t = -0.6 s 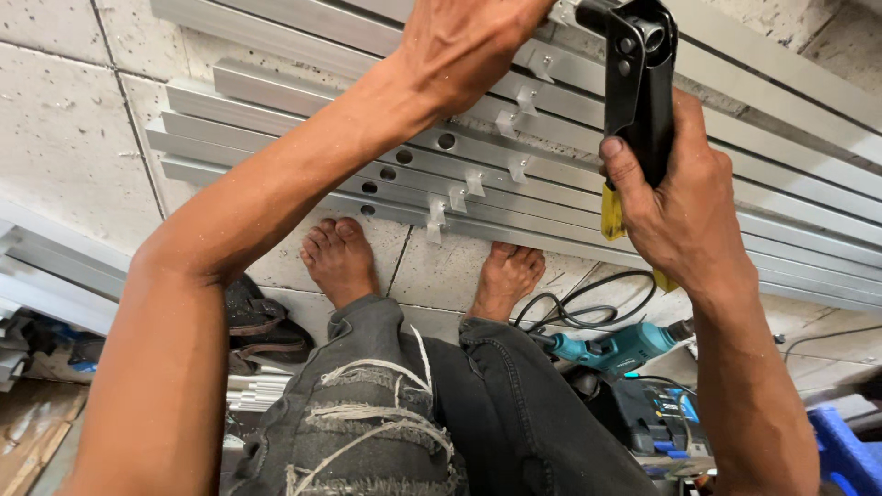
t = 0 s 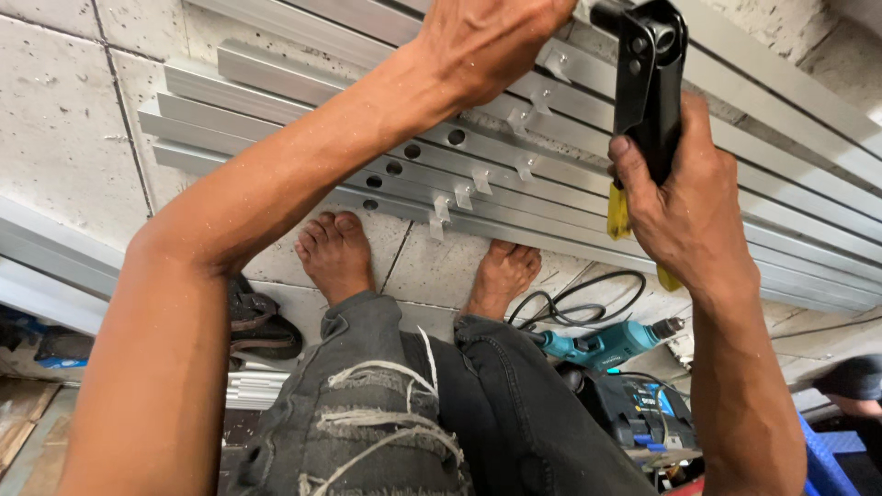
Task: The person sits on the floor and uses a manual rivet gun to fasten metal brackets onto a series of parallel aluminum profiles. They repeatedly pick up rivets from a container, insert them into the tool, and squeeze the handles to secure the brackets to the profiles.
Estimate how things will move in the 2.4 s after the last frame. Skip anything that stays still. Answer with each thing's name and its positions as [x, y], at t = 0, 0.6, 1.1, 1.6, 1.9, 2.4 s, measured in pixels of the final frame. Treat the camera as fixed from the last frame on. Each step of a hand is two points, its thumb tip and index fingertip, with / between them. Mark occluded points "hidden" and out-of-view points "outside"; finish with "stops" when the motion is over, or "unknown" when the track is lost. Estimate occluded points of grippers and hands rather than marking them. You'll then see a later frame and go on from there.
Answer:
black rivet gun with yellow grips: [645, 124] [655, 112] [626, 118] [615, 132] stops
right hand: [623, 139]/[655, 110] [632, 135]/[701, 13] [618, 177]/[634, 169] [608, 204]/[623, 189] [622, 211]/[640, 206] [614, 217]/[623, 207]

